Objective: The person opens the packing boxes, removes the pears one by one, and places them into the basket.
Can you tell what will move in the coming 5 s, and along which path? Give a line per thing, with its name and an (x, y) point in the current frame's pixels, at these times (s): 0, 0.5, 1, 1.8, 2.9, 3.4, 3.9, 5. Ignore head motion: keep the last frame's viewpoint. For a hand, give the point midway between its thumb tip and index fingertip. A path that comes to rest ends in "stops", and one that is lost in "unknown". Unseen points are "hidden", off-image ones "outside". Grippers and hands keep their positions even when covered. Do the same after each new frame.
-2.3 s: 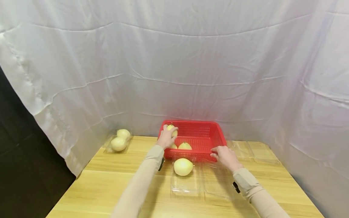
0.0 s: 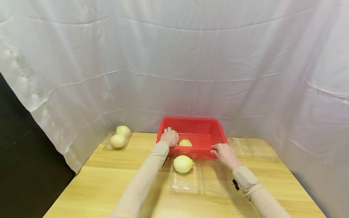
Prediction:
pale yellow pear: (183, 164) (183, 164) (183, 164) (183, 164) (182, 165) (181, 167) (181, 167) (191, 162)
left hand: (177, 137) (175, 139) (167, 141) (160, 142) stops
right hand: (212, 150) (212, 150) (212, 150) (203, 155) (181, 166) (181, 168) (181, 169) (190, 163)

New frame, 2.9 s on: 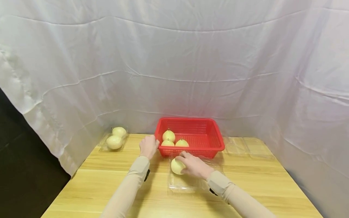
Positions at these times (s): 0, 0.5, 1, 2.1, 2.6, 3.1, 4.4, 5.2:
pale yellow pear: (179, 165) (179, 167) (179, 167) (188, 162) (190, 157) (196, 140) (197, 139) (196, 142)
right hand: (179, 166) (178, 168) (178, 169) (188, 163) (189, 157) (194, 140) (196, 137) (193, 142)

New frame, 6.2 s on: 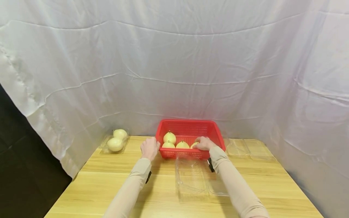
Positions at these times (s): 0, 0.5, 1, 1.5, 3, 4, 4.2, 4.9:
clear plastic clamshell box: (204, 177) (204, 177) (204, 177) (204, 177) (209, 177) (241, 179) (247, 177) (258, 173)
right hand: (194, 145) (196, 144) (198, 143) (199, 151) (208, 172) (240, 173) (246, 173) (259, 171)

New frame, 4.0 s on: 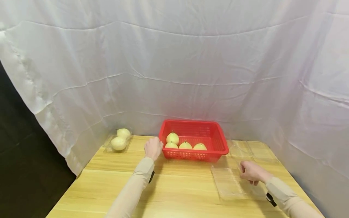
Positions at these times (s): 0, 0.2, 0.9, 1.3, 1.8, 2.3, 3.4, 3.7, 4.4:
clear plastic clamshell box: (244, 181) (250, 179) (262, 175) stops
left hand: (161, 144) (161, 144) (161, 144) (161, 144) (161, 144) (159, 143) (129, 145) stops
right hand: (243, 175) (249, 176) (263, 173) (261, 171) (246, 159) (224, 151) (218, 153) stops

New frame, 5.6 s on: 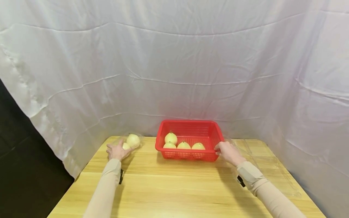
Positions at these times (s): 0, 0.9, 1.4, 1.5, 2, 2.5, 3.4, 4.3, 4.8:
clear plastic clamshell box with two pears: (128, 144) (136, 151) (139, 157) (140, 160) (146, 168) (150, 174) (169, 177) (182, 176) (182, 176)
left hand: (129, 144) (127, 150) (131, 154) (132, 155) (139, 159) (143, 162) (165, 162) (174, 162) (170, 170)
right hand: (216, 153) (216, 153) (216, 153) (216, 153) (215, 152) (213, 153) (196, 168) (180, 182) (175, 182)

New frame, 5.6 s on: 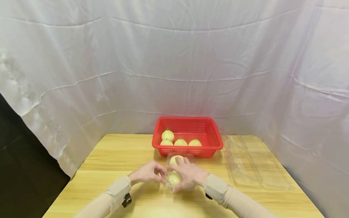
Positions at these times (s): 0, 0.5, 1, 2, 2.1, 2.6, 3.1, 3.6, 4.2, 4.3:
left hand: (167, 179) (168, 186) (167, 171) (170, 159) (170, 158) (170, 157) (170, 157) (168, 163) stops
right hand: (170, 180) (171, 179) (170, 179) (168, 177) (167, 177) (169, 178) (168, 177) (174, 174) (192, 161) (195, 159)

